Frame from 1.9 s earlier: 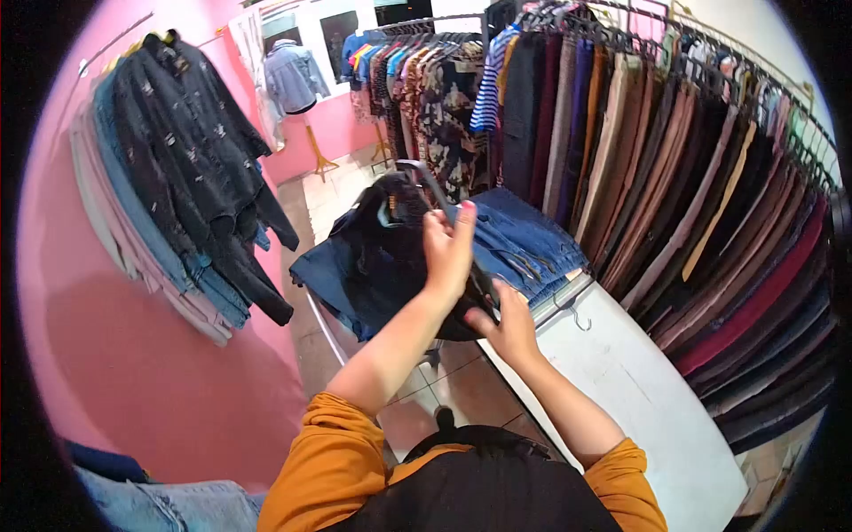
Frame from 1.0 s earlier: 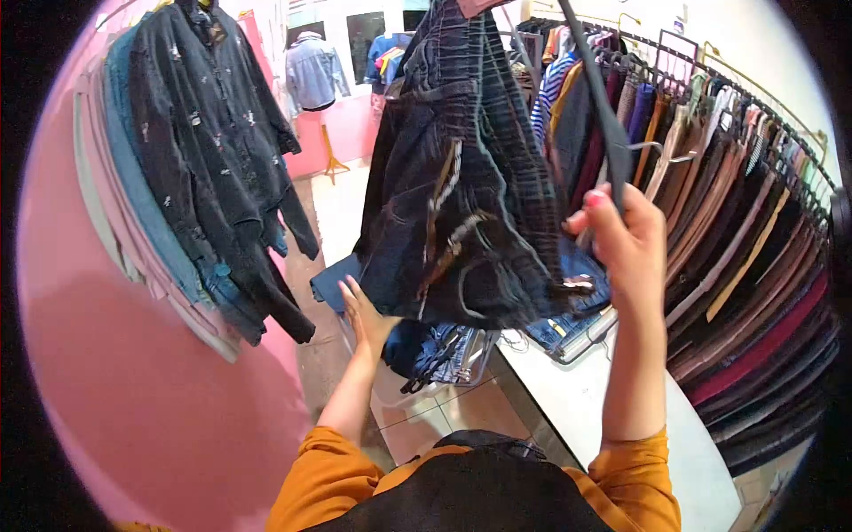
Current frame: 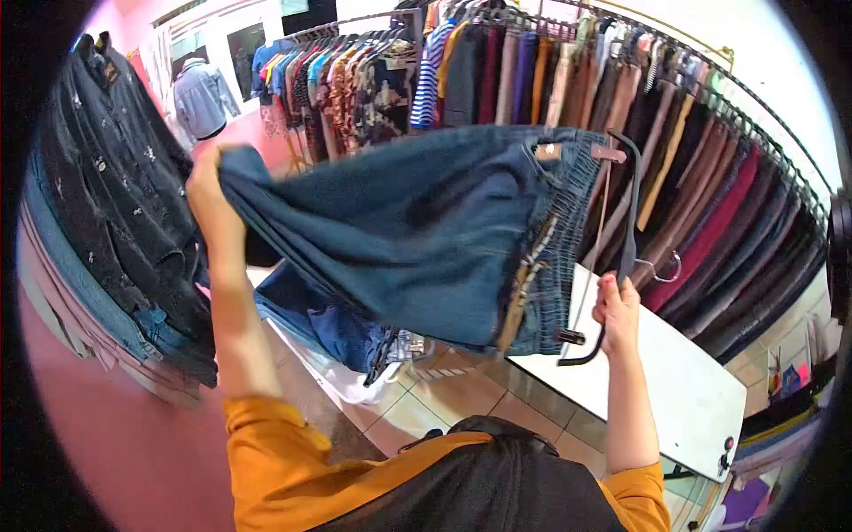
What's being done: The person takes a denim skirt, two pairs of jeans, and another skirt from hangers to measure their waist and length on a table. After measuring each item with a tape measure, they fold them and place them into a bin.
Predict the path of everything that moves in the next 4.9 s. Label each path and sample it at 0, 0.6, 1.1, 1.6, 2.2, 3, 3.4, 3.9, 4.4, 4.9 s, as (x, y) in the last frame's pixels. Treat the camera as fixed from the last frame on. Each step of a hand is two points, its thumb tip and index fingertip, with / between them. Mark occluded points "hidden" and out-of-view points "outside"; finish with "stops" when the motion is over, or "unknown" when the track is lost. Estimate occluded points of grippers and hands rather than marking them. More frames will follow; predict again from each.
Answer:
dark drawstring jeans on a clip hanger: (426, 239) (636, 409) (672, 453) (641, 393) (629, 398) (642, 396) (643, 393) stops
pink and black tape measure: (728, 443) (728, 443) (728, 443) (728, 443) (728, 443) (728, 443) (728, 443) (728, 443) (719, 421) (679, 357)
left hand: (227, 159)/(232, 146) (574, 456)/(580, 409) (624, 426)/(623, 424) (611, 336)/(610, 341) (618, 365)/(623, 345) (636, 374)/(638, 353) (627, 368)/(631, 350) (635, 352)/(633, 332) (631, 369)/(632, 349) (671, 355)/(671, 354)
right hand: (609, 276)/(604, 282) (737, 416)/(745, 415) (757, 432)/(767, 428) (700, 322)/(703, 313) (670, 386)/(680, 377) (680, 400)/(689, 389) (685, 395)/(693, 382) (708, 400)/(717, 387) (716, 422)/(723, 418) (680, 363)/(677, 354)

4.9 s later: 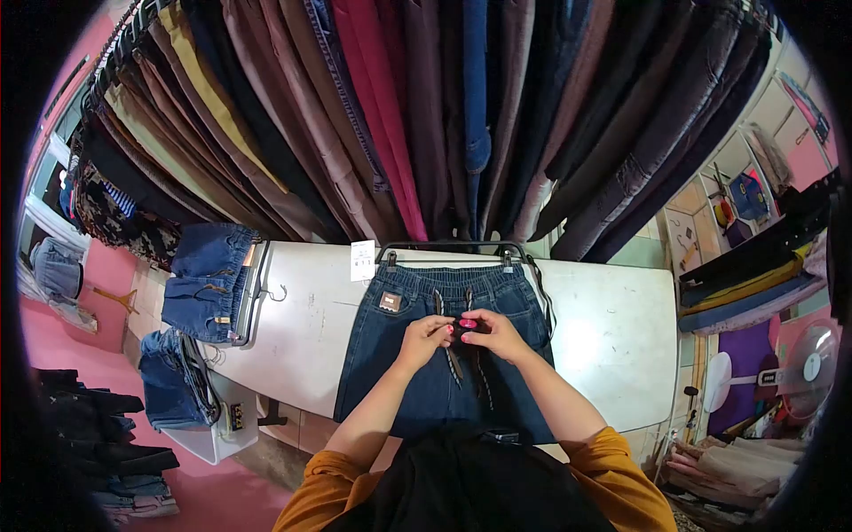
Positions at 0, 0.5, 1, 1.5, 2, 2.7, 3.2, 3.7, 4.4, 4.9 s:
dark drawstring jeans on a clip hanger: (446, 372) (446, 372) (446, 372) (446, 372) (446, 372) (446, 372) (427, 362) (410, 387) (476, 321) (457, 338)
pink and black tape measure: (467, 325) (533, 279) (538, 290) (581, 406) (577, 409) (505, 364) (465, 255) (469, 307) (634, 349) (631, 351)
left hand: (449, 328)/(453, 323) (376, 276)/(376, 277) (369, 283)/(368, 284) (426, 422)/(426, 424) (429, 425)/(428, 426) (394, 412)/(391, 399) (352, 428)/(341, 417) (300, 435)/(295, 433) (448, 413)/(429, 401) (422, 444)/(412, 430)
right hand: (466, 338)/(465, 318) (523, 284)/(535, 276) (529, 296)/(537, 283) (571, 410)/(575, 397) (568, 415)/(572, 400) (502, 380)/(495, 356) (463, 268)/(462, 243) (468, 326)/(464, 292) (626, 349)/(639, 346) (617, 355)/(625, 352)

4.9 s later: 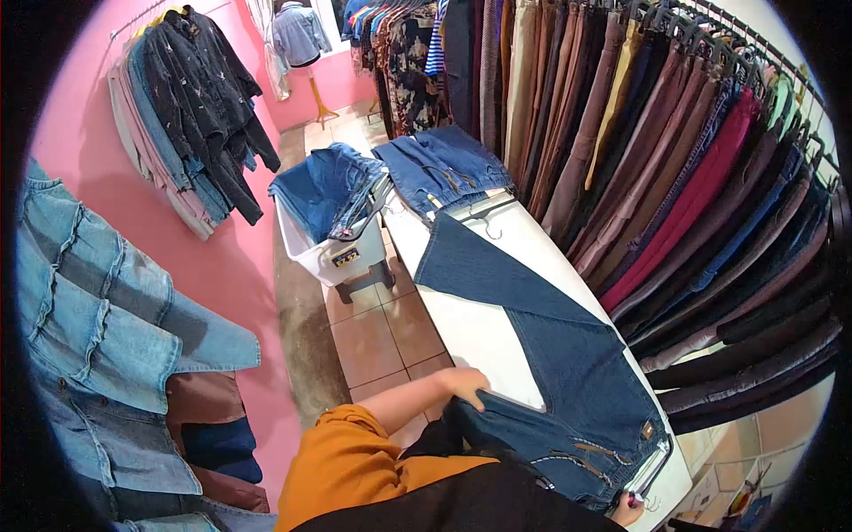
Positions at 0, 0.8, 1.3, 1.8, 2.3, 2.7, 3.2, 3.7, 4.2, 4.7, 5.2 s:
dark drawstring jeans on a clip hanger: (566, 379) (558, 390) (557, 384) (543, 353) (521, 327) (528, 325) (545, 334) (547, 339) (533, 361) (556, 359) (562, 385)
pink and black tape measure: (634, 500) outside outside (556, 404) hidden hidden hidden hidden hidden (537, 395) (537, 395)
left hand: (480, 411)/(482, 397) (498, 331)/(494, 306) (512, 311)/(493, 286) (465, 257)/(463, 247) (421, 283)/(434, 242) (425, 282)/(439, 246) (332, 202)/(326, 201) (349, 205)/(343, 214) (364, 195)/(360, 179) (458, 244)/(463, 224) (516, 260)/(525, 245)
right hand: (625, 493)/(628, 499) (630, 528)/outside (628, 529)/outside (542, 404)/(561, 397) (493, 284)/(501, 275) (487, 278)/(511, 277) (501, 284)/(515, 278) (504, 286)/(516, 276) (539, 245)/(537, 244) (532, 182)/(529, 163) (576, 363)/(593, 353)

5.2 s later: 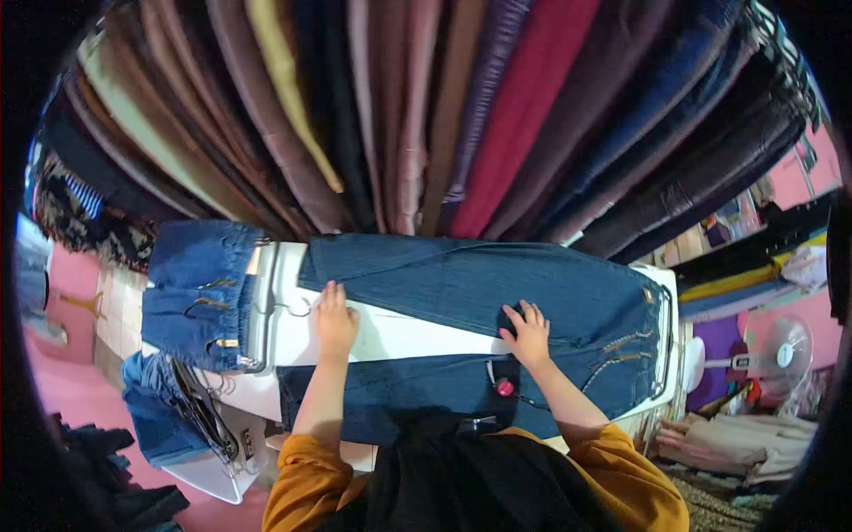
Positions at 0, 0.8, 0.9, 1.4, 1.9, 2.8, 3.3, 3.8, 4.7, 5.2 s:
dark drawstring jeans on a clip hanger: (493, 319) (486, 332) (488, 333) (491, 330) (492, 329) (491, 340) stops
pink and black tape measure: (505, 387) (505, 387) (505, 387) (504, 389) (487, 423) (431, 428) (601, 406) (676, 380) (692, 331) (677, 318)
left hand: (348, 310)/(338, 286) (346, 288)/(311, 260) (343, 288)/(312, 250) (339, 393)/(337, 375) (322, 364)/(319, 355) (397, 423)/(403, 419) (289, 389)/(282, 387) (281, 379)/(275, 381) (284, 318)/(284, 318) (289, 286)/(283, 290)
right hand: (504, 333)/(508, 308) (607, 333)/(621, 321) (607, 332)/(621, 319) (501, 408)/(510, 384) (489, 431)/(474, 420) (424, 447)/(419, 431) (590, 401)/(603, 393) (662, 376)/(678, 374) (674, 333)/(683, 329) (663, 327)/(671, 325)

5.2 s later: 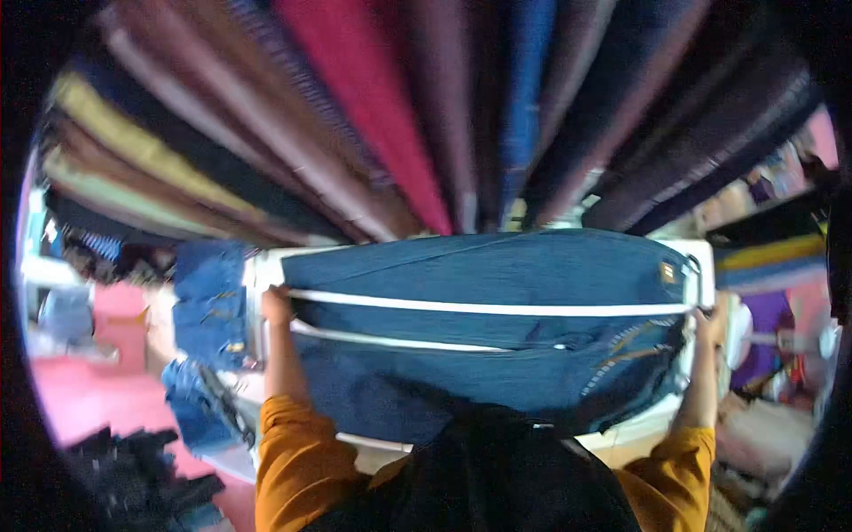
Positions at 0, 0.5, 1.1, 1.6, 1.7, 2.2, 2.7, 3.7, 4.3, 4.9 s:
dark drawstring jeans on a clip hanger: (486, 335) (486, 335) (486, 335) (508, 310) (507, 311) (513, 321) (508, 323) (386, 457) (259, 485) (133, 369)
pink and black tape measure: (704, 311) (698, 309) (593, 343) (747, 415) (777, 449) (712, 360) (708, 372) (696, 399) stops
left hand: (284, 289)/(280, 292) (278, 290)/(280, 290) (469, 333)/(468, 331) (486, 368)/(484, 337) (480, 358)/(480, 340) (464, 349)/(468, 337) (415, 336)/(417, 329) (293, 524)/(278, 516) outside unknown
right hand: (695, 310)/(705, 307) (684, 310)/(701, 305) (587, 354)/(599, 337) (741, 414)/(752, 408) (775, 444)/(782, 444) (706, 360)/(721, 354) (695, 350)/(696, 350) (660, 427)/(655, 434) (351, 424)/(366, 432) (236, 325)/(240, 334)

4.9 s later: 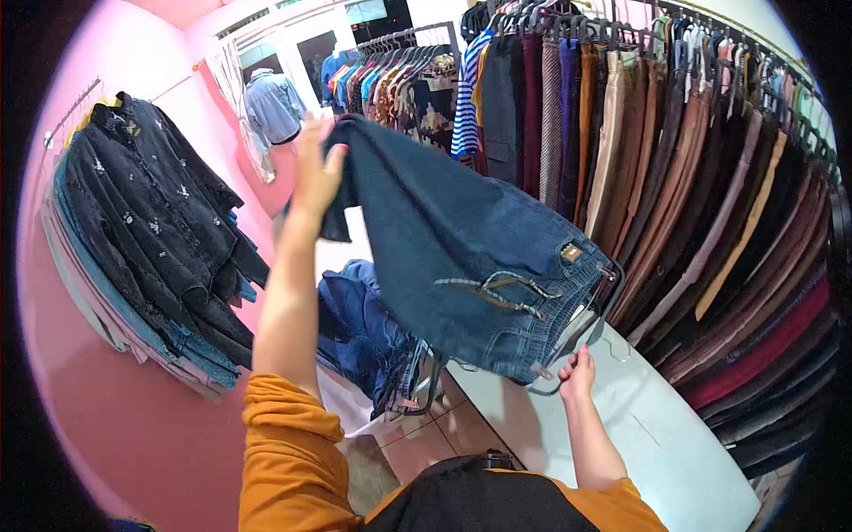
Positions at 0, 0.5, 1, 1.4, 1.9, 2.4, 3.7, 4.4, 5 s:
dark drawstring jeans on a clip hanger: (453, 253) (486, 292) stops
blue buttoned jeans on a clip hanger: (362, 332) (349, 329) (338, 324) (324, 323) (333, 324) (356, 327) (412, 390) outside outside
left hand: (342, 145)/(327, 111) (394, 383)/(388, 376) (348, 351)/(347, 359) (319, 304)/(323, 294) (352, 394)/(317, 346) (356, 384)/(357, 413) (278, 438)/(263, 406) outside outside/(636, 524)
right hand: (585, 345)/(578, 353) (563, 406)/(565, 403) (528, 412)/(529, 409) (343, 371)/(353, 357) (303, 356)/(304, 346) (308, 390)/(306, 375) (562, 480)/(555, 484) unknown

